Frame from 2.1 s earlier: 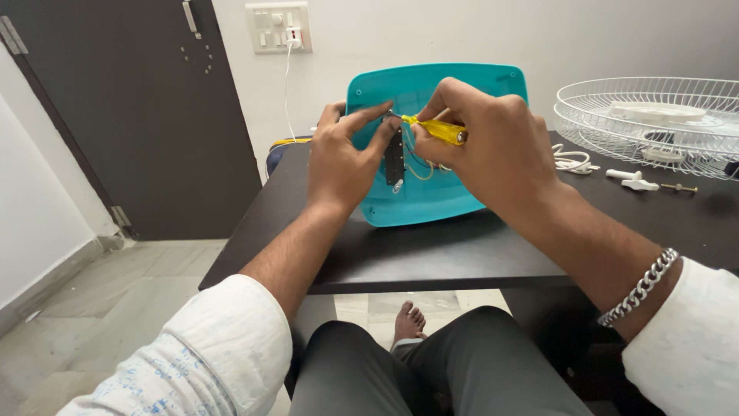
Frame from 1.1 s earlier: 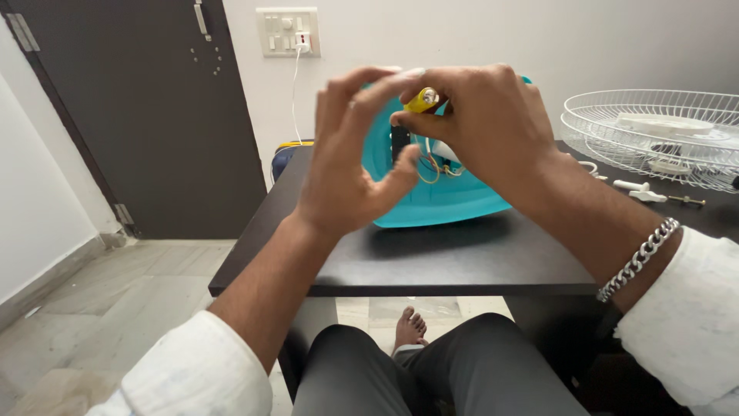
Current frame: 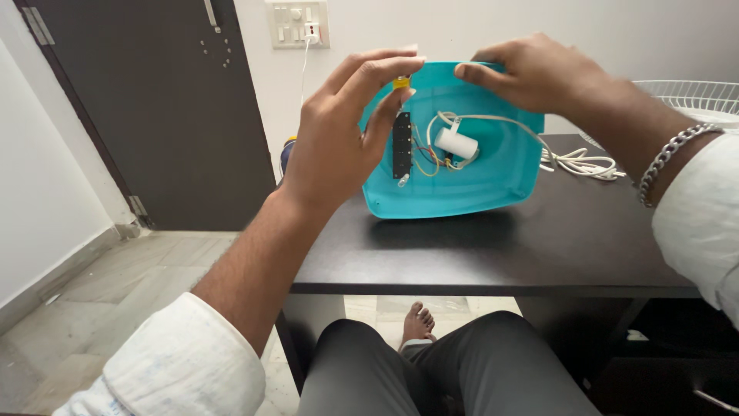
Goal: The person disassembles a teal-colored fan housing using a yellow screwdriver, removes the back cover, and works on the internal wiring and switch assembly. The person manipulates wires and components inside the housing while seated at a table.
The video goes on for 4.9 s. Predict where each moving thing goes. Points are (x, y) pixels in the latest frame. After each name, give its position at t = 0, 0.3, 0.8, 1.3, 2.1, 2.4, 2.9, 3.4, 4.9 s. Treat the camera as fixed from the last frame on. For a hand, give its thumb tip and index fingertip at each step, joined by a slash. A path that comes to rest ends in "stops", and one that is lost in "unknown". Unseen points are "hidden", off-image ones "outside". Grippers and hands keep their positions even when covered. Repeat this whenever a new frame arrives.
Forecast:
yellow screwdriver: (401, 83) (408, 91) (407, 93) (406, 94) (404, 99) (414, 110) (409, 122) (428, 110) (542, 131)
teal fan base housing: (453, 141) (451, 139) (453, 139) (454, 138) (461, 137) (461, 138) (459, 140) (469, 140) (469, 140)
left hand: (407, 91)/(416, 62) (404, 93)/(423, 67) (415, 98)/(434, 69) (401, 97)/(438, 65) (427, 118)/(435, 73) (431, 120)/(449, 69) (423, 115)/(445, 91) (442, 112)/(441, 94) (468, 149)/(471, 113)
right hand: (463, 77)/(475, 65) (467, 72)/(469, 71) (469, 73)/(473, 72) (471, 71)/(473, 68) (477, 70)/(481, 65) (478, 71)/(480, 65) (478, 74)/(479, 68) (517, 31)/(522, 35) (542, 142)/(539, 119)

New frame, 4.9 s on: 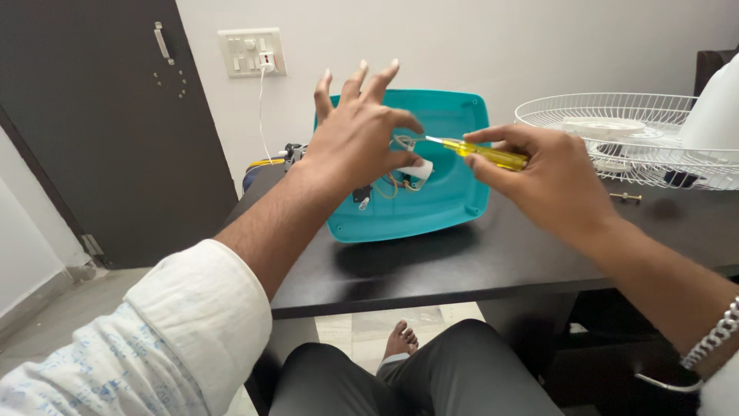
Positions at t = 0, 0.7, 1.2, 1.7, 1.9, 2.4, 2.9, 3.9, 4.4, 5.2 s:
yellow screwdriver: (476, 151) (454, 145) (445, 145) (439, 134) (427, 131) (426, 137) (439, 170) (434, 136) (440, 139) (428, 143)
left hand: (417, 169)/(417, 137) (412, 156)/(409, 142) (412, 158)/(408, 143) (413, 153)/(410, 139) (409, 148)/(410, 138) (411, 152)/(409, 141) (407, 153)/(408, 137) (416, 158)/(411, 142) stops
right hand: (476, 161)/(473, 140) (444, 152)/(452, 137) (432, 156)/(444, 140) (420, 147)/(432, 119) (408, 151)/(432, 123) (427, 144)/(426, 122) (433, 180)/(421, 147) (442, 135)/(436, 88) (439, 146)/(448, 121) (438, 152)/(424, 115)

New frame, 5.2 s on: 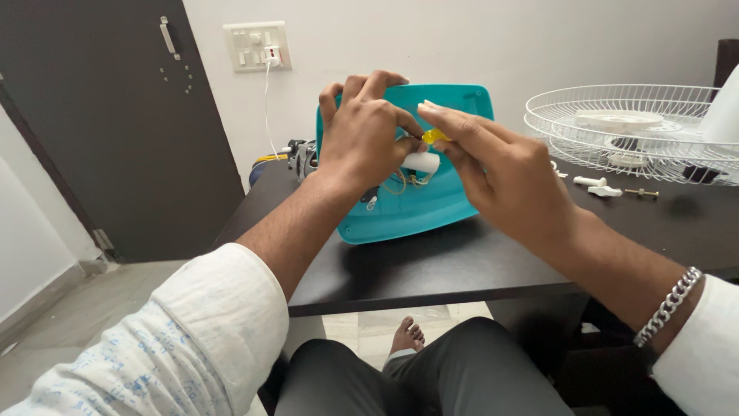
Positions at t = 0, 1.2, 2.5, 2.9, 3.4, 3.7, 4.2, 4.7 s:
right hand: (445, 147)/(430, 109) (445, 145)/(452, 117) (454, 142)/(455, 107) (447, 145)/(449, 102) (462, 147)/(447, 110) (445, 156)/(444, 118) (465, 138)/(447, 104) (439, 149)/(440, 114)

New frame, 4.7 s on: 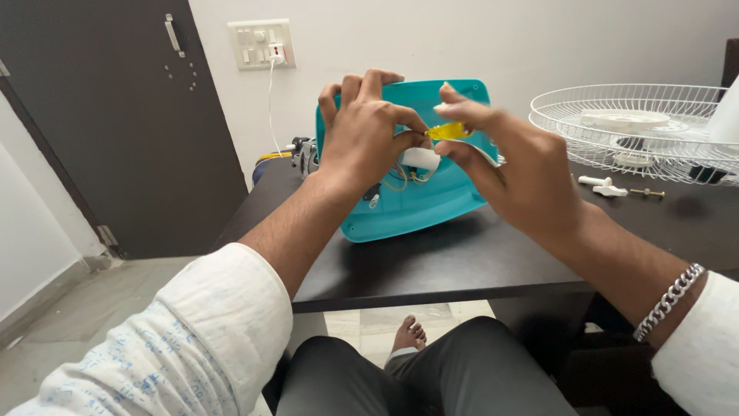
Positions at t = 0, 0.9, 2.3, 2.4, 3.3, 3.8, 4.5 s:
right hand: (443, 148)/(444, 113) (439, 147)/(437, 124) (457, 140)/(452, 116) (459, 140)/(445, 118) (441, 164)/(441, 125) (443, 145)/(437, 116) (453, 135)/(437, 98)

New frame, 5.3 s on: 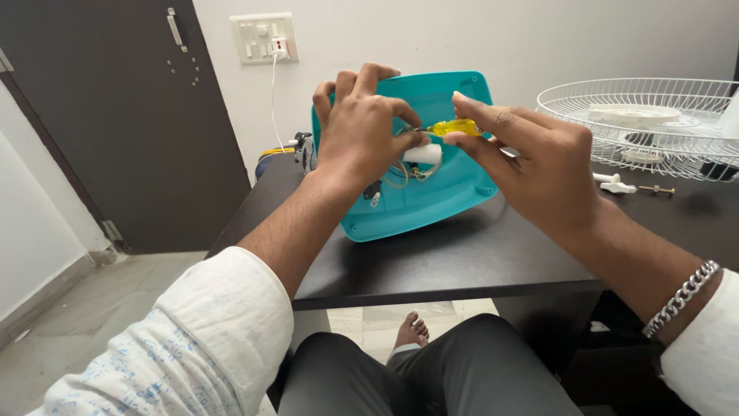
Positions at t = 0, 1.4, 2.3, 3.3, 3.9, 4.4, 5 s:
yellow screwdriver: (450, 128) (442, 122) (446, 120) (440, 119) (445, 118) (437, 128) (474, 111)
right hand: (454, 140)/(457, 95) (458, 127)/(442, 100) (451, 135)/(443, 97) (447, 125)/(439, 93) (452, 127)/(448, 89) (446, 136)/(438, 109) (491, 108)/(486, 88)

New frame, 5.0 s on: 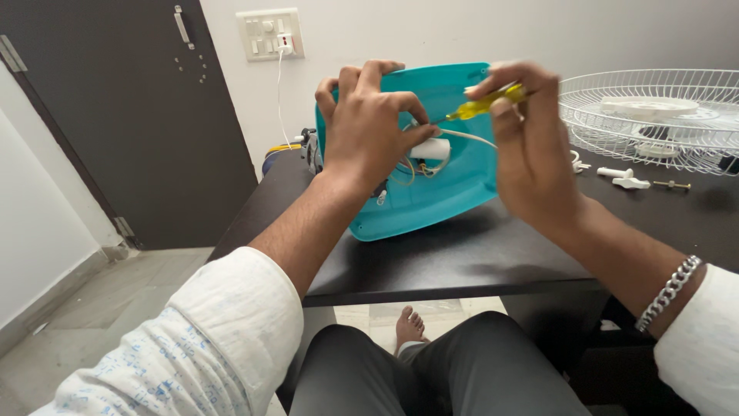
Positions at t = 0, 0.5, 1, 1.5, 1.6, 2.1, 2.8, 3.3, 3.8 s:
yellow screwdriver: (483, 105) (500, 124) (512, 132) (592, 160) (614, 172) outside (591, 168) (596, 165) (631, 127)
small metal screw: hidden hidden (463, 116) (541, 162) (564, 174) (702, 256) (613, 208) (569, 184) (569, 185)
left hand: (434, 137)/(419, 126) (432, 138)/(414, 125) (458, 127)/(455, 117) (556, 163)/(567, 110) (576, 175)/(589, 116) (573, 206)/(571, 171) (492, 233)/(488, 211) (489, 235)/(484, 213) (419, 169)/(407, 148)
right hand: (500, 102)/(495, 81) (472, 126)/(461, 114) (467, 124)/(472, 115) (548, 158)/(538, 175) (571, 172)/(561, 190) (718, 257)/(712, 259) (578, 189)/(573, 173) (584, 187)/(577, 168) (617, 107)/(591, 124)

